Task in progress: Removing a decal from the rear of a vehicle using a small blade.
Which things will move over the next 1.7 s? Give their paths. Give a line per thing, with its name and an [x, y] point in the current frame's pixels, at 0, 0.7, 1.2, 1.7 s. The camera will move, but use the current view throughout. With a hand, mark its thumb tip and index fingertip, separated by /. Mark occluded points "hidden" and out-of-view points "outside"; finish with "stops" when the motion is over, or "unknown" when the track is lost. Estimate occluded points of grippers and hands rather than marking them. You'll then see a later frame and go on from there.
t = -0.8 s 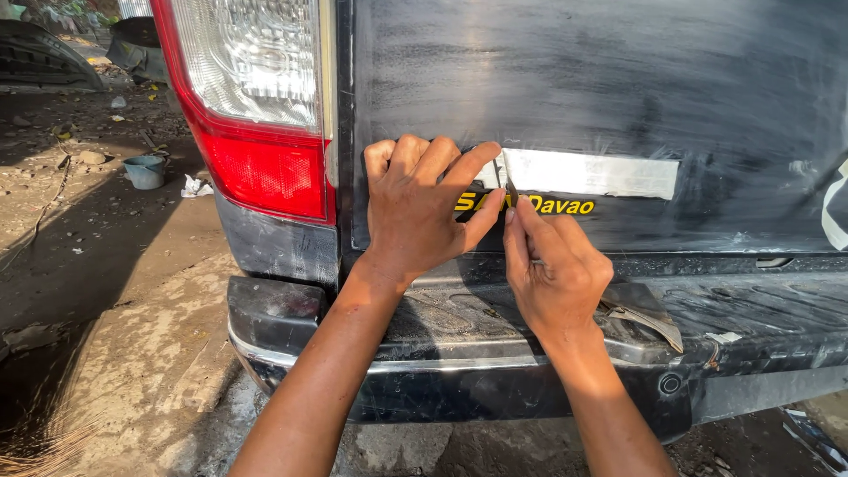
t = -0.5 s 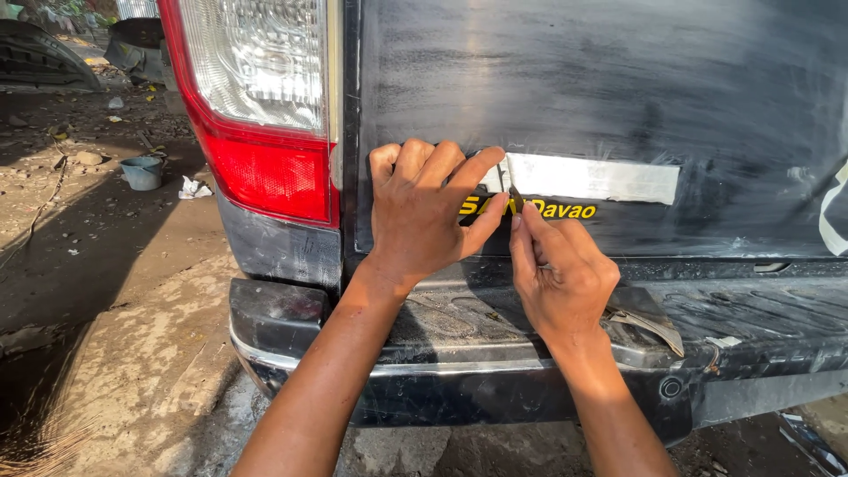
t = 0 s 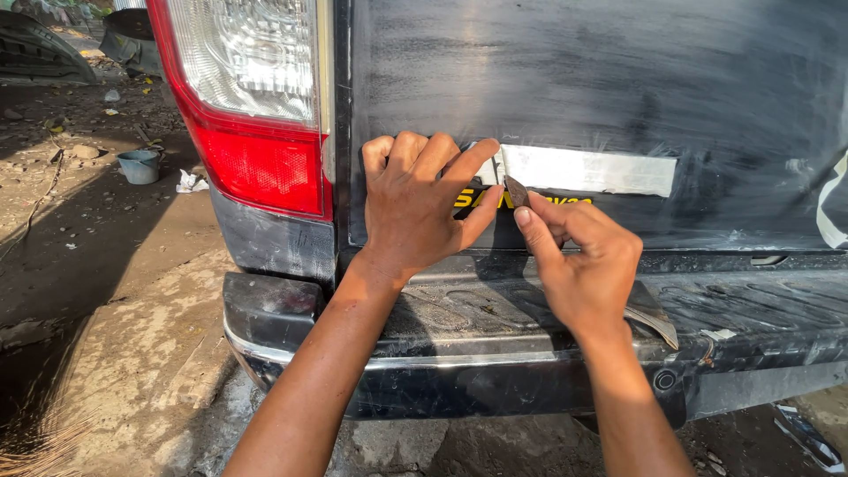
small metal blade: [517, 192] [518, 196] [549, 201] [566, 189]
left hand: [499, 187]/[493, 146] [502, 219]/[506, 190] [499, 198]/[501, 176] [520, 186]/[513, 177]
right hand: [521, 211]/[534, 192] [524, 211]/[533, 195] [559, 220]/[562, 203] [565, 208]/[581, 195]

